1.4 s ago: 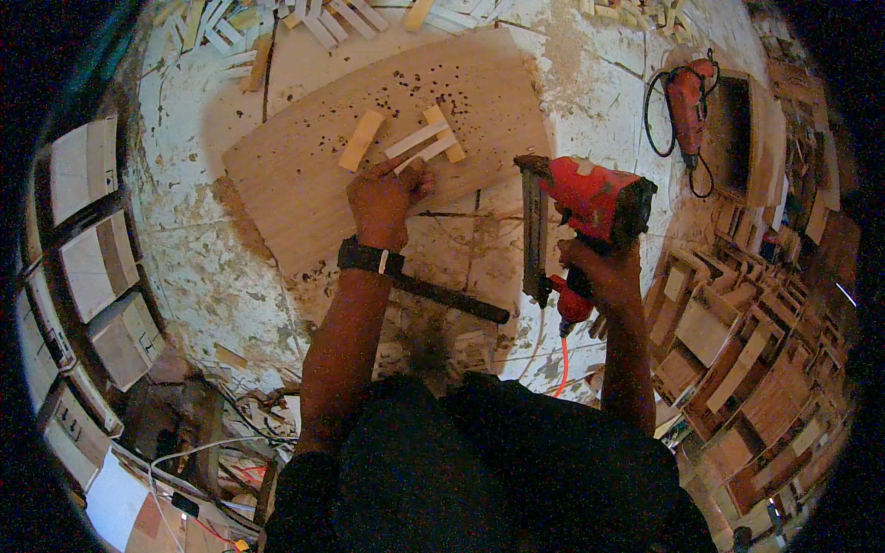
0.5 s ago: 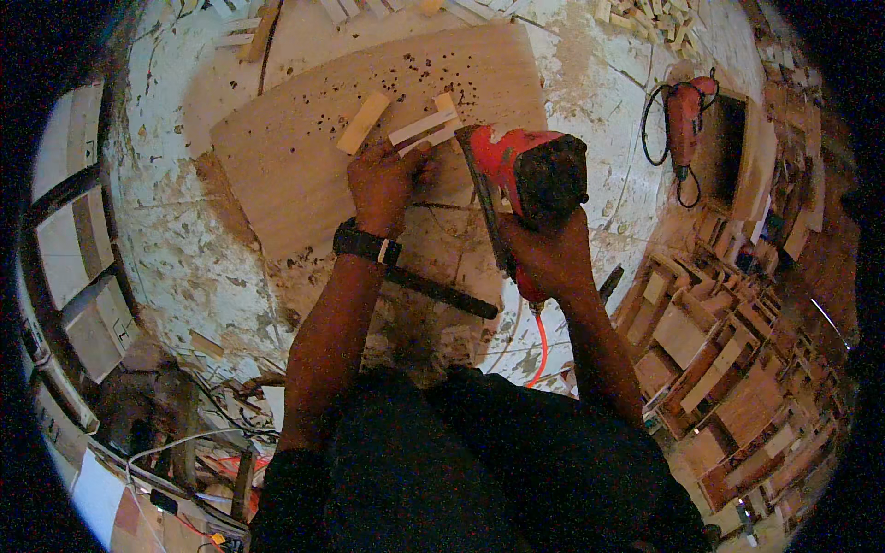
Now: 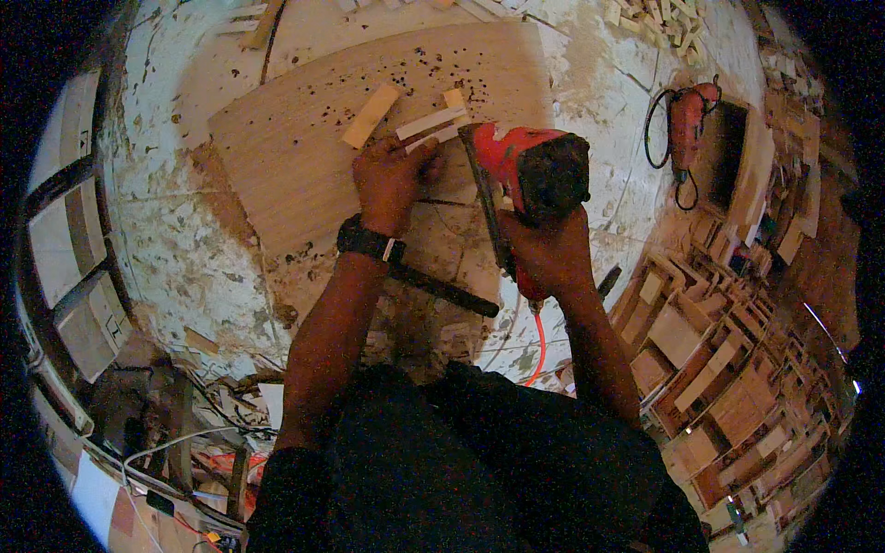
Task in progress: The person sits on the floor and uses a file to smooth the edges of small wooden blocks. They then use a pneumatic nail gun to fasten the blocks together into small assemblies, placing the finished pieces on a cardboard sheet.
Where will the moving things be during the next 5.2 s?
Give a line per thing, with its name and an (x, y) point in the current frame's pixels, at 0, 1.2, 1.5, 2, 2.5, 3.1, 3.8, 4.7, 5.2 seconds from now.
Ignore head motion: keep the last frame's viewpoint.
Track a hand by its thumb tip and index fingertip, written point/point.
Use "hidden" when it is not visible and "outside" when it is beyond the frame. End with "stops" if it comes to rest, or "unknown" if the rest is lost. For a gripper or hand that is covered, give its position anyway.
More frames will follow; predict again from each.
red pneumatic nail gun: (526, 184) (635, 285) (629, 274) (603, 242) (592, 234) stops
left hand: (434, 142)/(427, 149) outside (353, 157)/(328, 122) (289, 331)/(268, 300) (259, 346)/(253, 336) (331, 541)/(317, 527) outside/(370, 551) (383, 293)/(365, 287) (352, 288)/(351, 279)
right hand: (502, 215)/(510, 200) (600, 275)/(611, 261) (606, 270)/(609, 255) (605, 236)/(586, 219) (601, 228)/(589, 220) (596, 297)/(602, 282) (578, 425)/(586, 405) (398, 309)/(413, 293) (387, 280)/(386, 255)

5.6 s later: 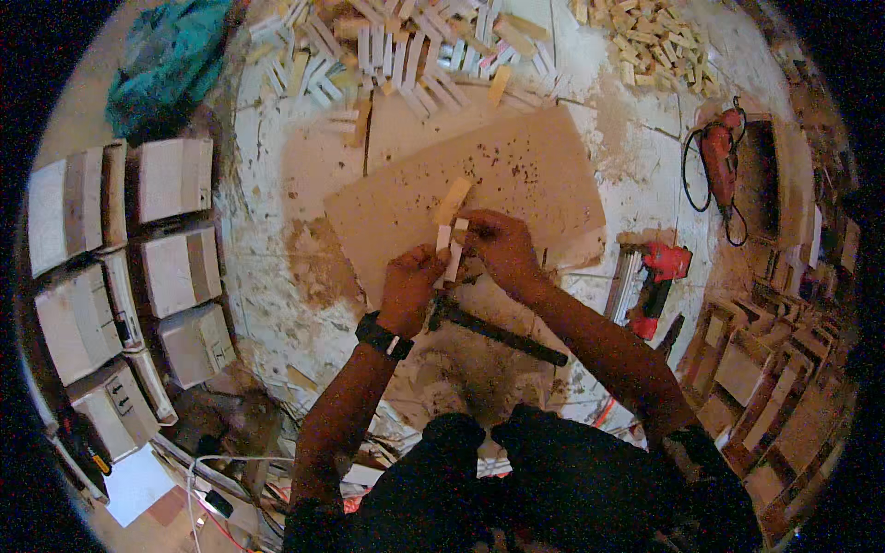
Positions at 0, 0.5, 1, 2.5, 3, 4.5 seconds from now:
red pneumatic nail gun: (653, 281) (653, 281) (653, 281) (602, 268) (587, 267) (593, 255)
small tan wooden block: (454, 199) (453, 199) (537, 208) stops
thin white wooden strip: (442, 239) (424, 247) (509, 204) (514, 211) (520, 213) hidden
thin white wooden strip: (456, 250) (435, 252) (521, 213) (531, 221) hidden (523, 227)
left hand: (449, 253)/(456, 256) (431, 258)/(435, 261) (514, 216)/(504, 215) (523, 221)/(517, 217) (528, 224)/(519, 216) (525, 214)/(511, 218)
right hand: (461, 235)/(461, 219) (476, 212)/(469, 187) (553, 239)/(570, 219) (586, 295)/(594, 270) (572, 294)/(579, 269) (579, 286)/(585, 261)

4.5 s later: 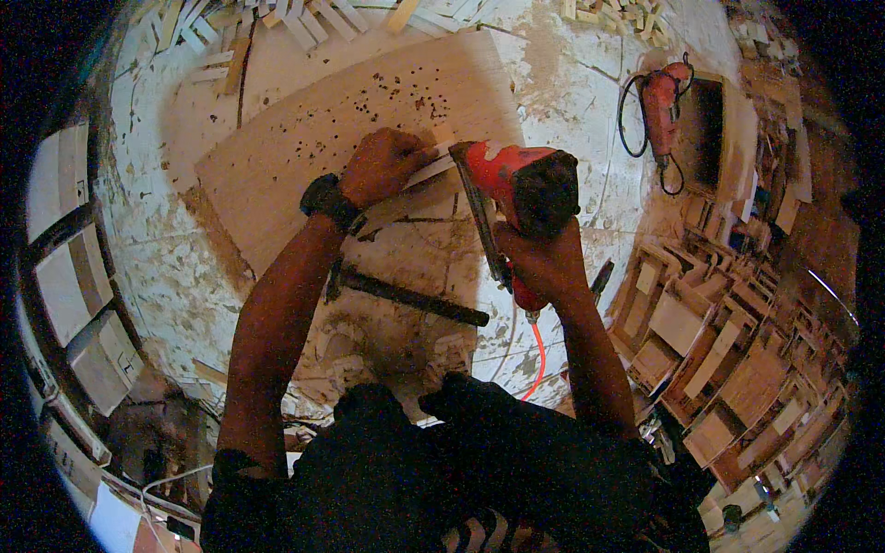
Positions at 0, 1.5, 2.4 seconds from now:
red pneumatic nail gun: (517, 202) (568, 213) (589, 254)
thin white wooden strip: (430, 170) (433, 152) hidden
left hand: (433, 155)/(416, 160) (419, 152)/(407, 151) (388, 198)/(382, 180)
right hand: (501, 239)/(507, 209) (548, 231)/(559, 212) (581, 260)/(587, 245)

